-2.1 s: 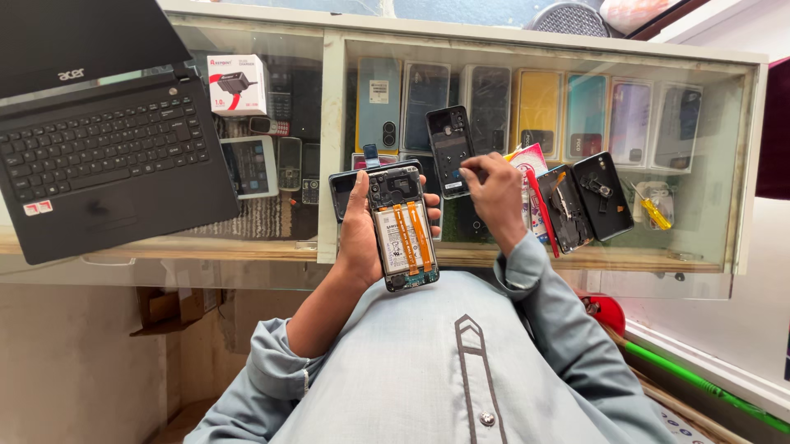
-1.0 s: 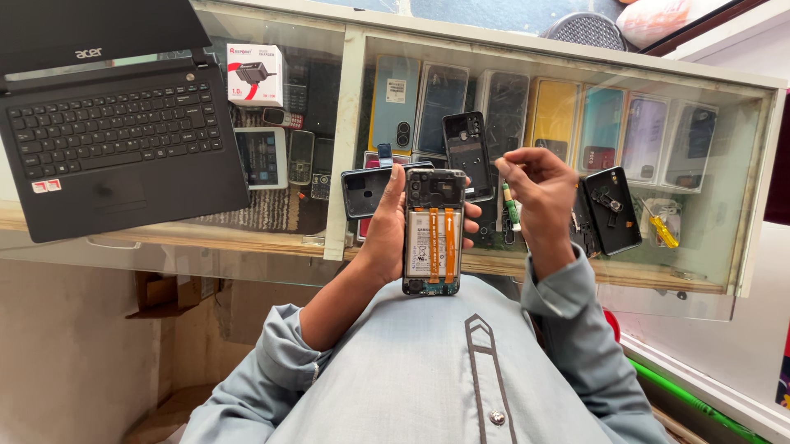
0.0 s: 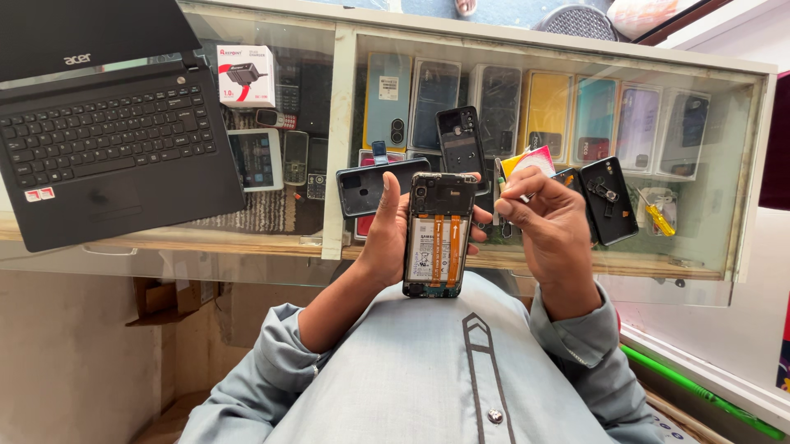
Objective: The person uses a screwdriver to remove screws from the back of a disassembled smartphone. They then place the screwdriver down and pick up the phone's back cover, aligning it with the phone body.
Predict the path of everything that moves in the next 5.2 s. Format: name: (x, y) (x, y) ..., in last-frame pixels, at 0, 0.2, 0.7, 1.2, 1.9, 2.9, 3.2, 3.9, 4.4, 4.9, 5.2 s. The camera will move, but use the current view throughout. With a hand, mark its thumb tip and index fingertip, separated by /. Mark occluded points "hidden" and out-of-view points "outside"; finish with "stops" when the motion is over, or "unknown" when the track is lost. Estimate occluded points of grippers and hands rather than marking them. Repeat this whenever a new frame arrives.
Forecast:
opened smartphone with exposed battery: (438, 236) (437, 236) (427, 229) (408, 221) (416, 202) (404, 243) (428, 236) (445, 253) (444, 259) (447, 261) (454, 271)
small black plastic phone cover piece: hidden hidden hidden hidden hidden hidden (521, 236) (482, 214) (455, 207) (459, 208) (467, 229)
left hand: (385, 178)/(472, 178) (375, 176)/(469, 174) (357, 171)/(449, 165) (337, 169)/(418, 154) (337, 186)/(406, 147) (392, 191)/(411, 191) (410, 182)/(440, 176) (430, 209)/(466, 191) (430, 218)/(463, 201) (441, 213)/(471, 206) (445, 236)/(459, 188)
right hand: (499, 205)/(508, 196) (492, 214)/(499, 209) (486, 231)/(491, 224) (469, 177)/(474, 172) (465, 219)/(446, 219) (512, 235)/(525, 230) (512, 229)/(521, 226) (511, 222)/(511, 209) (480, 204)/(480, 189) (481, 210)/(486, 191) (493, 233)/(486, 222)

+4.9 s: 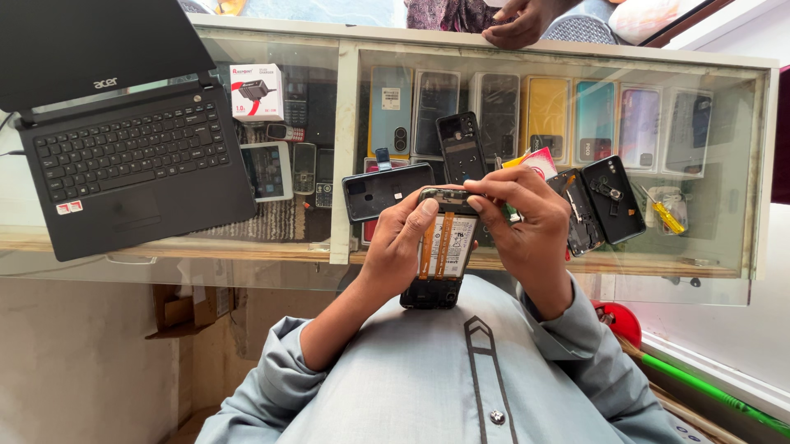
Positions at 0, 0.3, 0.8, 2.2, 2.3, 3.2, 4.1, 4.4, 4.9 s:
opened smartphone with exposed battery: (441, 248) (447, 258) (455, 268) (400, 239) (398, 237) (398, 234) (426, 257) (433, 260) (446, 254)
green-handled screwdriver: (514, 187) (514, 187) (514, 187) (503, 180) (505, 178) (459, 154) (484, 183) (492, 187) (522, 178)
small black plastic phone cover piece: (449, 197) (458, 217) (466, 241) (392, 188) (389, 184) (399, 181) (433, 204) (442, 206) (460, 201)
left hand: (432, 202)/(462, 196) (436, 223)/(450, 179) (448, 246)/(470, 204) (376, 184)/(401, 170) (371, 184)/(394, 159) (381, 173)/(413, 166) (420, 200)/(458, 175) (432, 204)/(464, 173) (450, 203)/(480, 172)
right hand: (471, 198)/(474, 179) (483, 220)/(477, 210) (475, 255)/(477, 232) (496, 191)/(512, 192) (503, 183)/(516, 187) (460, 151)/(464, 148) (463, 196)/(466, 196) (467, 199)/(475, 195) (486, 192)/(488, 193)

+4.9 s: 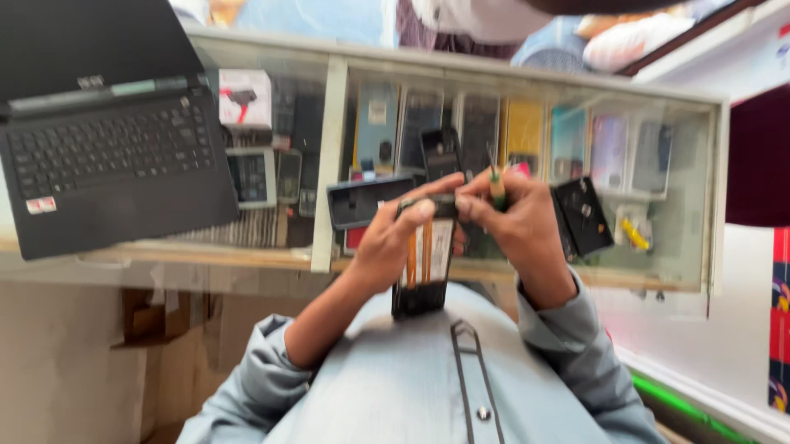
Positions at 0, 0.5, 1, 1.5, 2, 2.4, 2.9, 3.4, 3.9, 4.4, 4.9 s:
opened smartphone with exposed battery: (425, 255) (417, 249) (399, 238) (398, 235) (407, 240) (425, 250) (456, 265) (460, 254) (456, 252) (449, 261) (446, 264)
green-handled screwdriver: (496, 187) (483, 180) (479, 193) (469, 202) (478, 202) (497, 206) (525, 219) (525, 205) (527, 202) (511, 207) (514, 212)
small black plastic phone cover piece: (438, 206) (428, 199) (395, 186) (393, 187) (406, 201) (422, 209) hidden hidden hidden hidden hidden
left hand: (429, 206)/(457, 180) (417, 198)/(453, 178) (380, 199)/(420, 177) (386, 207)/(416, 176) (412, 223)/(429, 187) (437, 217)/(445, 193) (465, 230)/(471, 208) (472, 216)/(476, 200) (467, 210)/(475, 199) (460, 218)/(467, 206) (455, 219)/(467, 209)
right hand: (463, 199)/(465, 199) (457, 193)/(453, 188) (477, 200)/(486, 184) (462, 209)/(467, 192) (477, 201)/(487, 195) (498, 210)/(505, 201) (523, 217)/(528, 209) (527, 197)/(529, 199) (526, 199)/(524, 193) (513, 195)/(519, 199) (510, 205)/(514, 204)

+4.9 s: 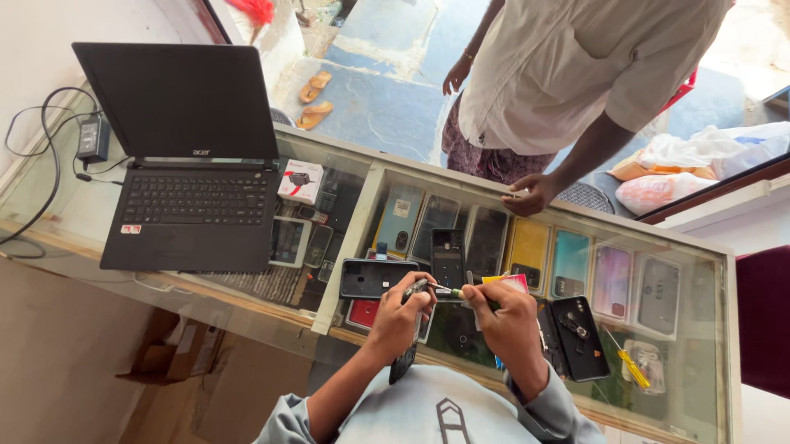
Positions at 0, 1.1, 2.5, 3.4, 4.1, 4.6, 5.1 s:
opened smartphone with exposed battery: (410, 331) (406, 327) (440, 342) (433, 335) (418, 292) stops
green-handled screwdriver: (470, 296) (454, 265) (484, 295) (483, 278) (460, 301) (461, 302) (468, 303)
small black plastic phone cover piece: hidden (407, 283) (454, 297) (447, 291) hidden hidden hidden
left hand: (423, 294)/(436, 289) (387, 280)/(414, 258) (433, 298)/(461, 261) (438, 301)/(460, 259) (435, 277)/(441, 255) (430, 276)/(432, 251) (438, 280)/(435, 252)
right hand: (466, 289)/(472, 290) (449, 262)/(451, 258) (468, 294)/(463, 287) (453, 288)/(456, 285) (466, 310)/(471, 294) (466, 309)/(469, 295) (466, 313)/(482, 302)

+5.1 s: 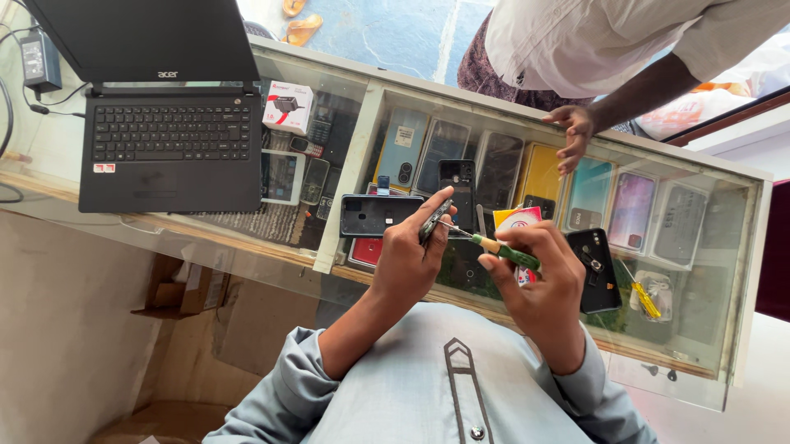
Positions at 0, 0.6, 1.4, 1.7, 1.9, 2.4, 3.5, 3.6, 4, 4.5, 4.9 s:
opened smartphone with exposed battery: (431, 231) (436, 230) (432, 229) (434, 230) (434, 228) (432, 224) (420, 257) (424, 258) (435, 265) (438, 272) (442, 271)
green-handled screwdriver: (490, 245) (493, 239) (487, 240) (488, 239) (488, 240) (483, 235) (473, 192) (497, 181) (490, 221) (488, 224) (498, 205)
small black plastic phone cover piece: hidden hidden hidden hidden hidden hidden (429, 211) (439, 213) (454, 223) (461, 229) (470, 229)
left hand: (453, 219)/(449, 185) (451, 219)/(450, 189) (447, 218)/(445, 188) (448, 220)/(448, 193) (449, 219)/(448, 191) (443, 216)/(442, 190) (380, 182)/(447, 174) (389, 182)/(452, 174) (413, 186)/(470, 182) (428, 194)/(468, 187) (434, 194)/(496, 204)
right hand: (488, 258)/(506, 244) (498, 227)/(499, 229) (480, 247)/(492, 233) (487, 239)/(496, 233) (483, 245)/(490, 235) (480, 241)/(484, 230) (464, 184)/(470, 183) (477, 181)/(480, 185) (457, 214)/(460, 205) (472, 227)/(460, 208) (468, 218)/(464, 208)

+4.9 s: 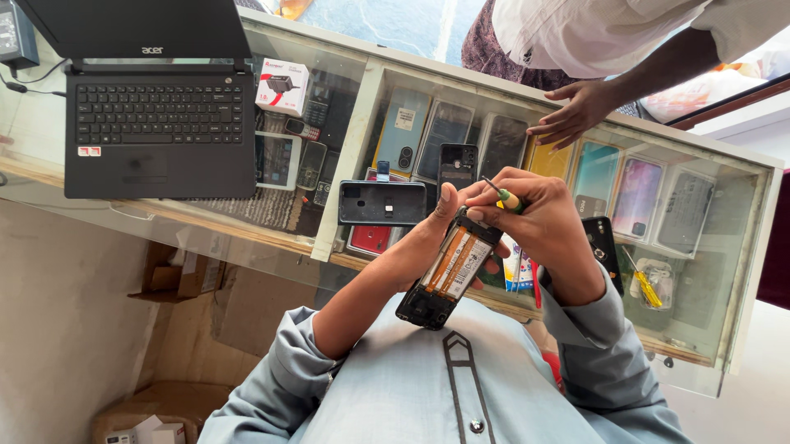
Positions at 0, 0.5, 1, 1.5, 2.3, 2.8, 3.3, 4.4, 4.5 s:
opened smartphone with exposed battery: (447, 270) (446, 271) (443, 268) (438, 217) (449, 222) (456, 233) (450, 247) (446, 230) (446, 231)
green-handled screwdriver: (507, 200) (501, 200) (532, 201) (500, 244) (509, 248) (519, 260) (514, 271) (501, 250) (501, 250)
left hand: (441, 189)/(505, 198) (448, 190)/(504, 207) (461, 206)/(493, 191) (459, 199)/(470, 175) (467, 212)/(469, 181) (474, 223)/(475, 191) (468, 238)/(467, 209) (463, 220)/(463, 194) (461, 223)/(461, 198)
right hand: (475, 213)/(471, 202) (467, 214)/(466, 205) (541, 197)/(514, 179) (502, 254)/(509, 236) (511, 261)/(524, 243) (514, 265)/(525, 255) (513, 270)/(523, 264) (500, 247)/(504, 244) (501, 247)/(506, 245)

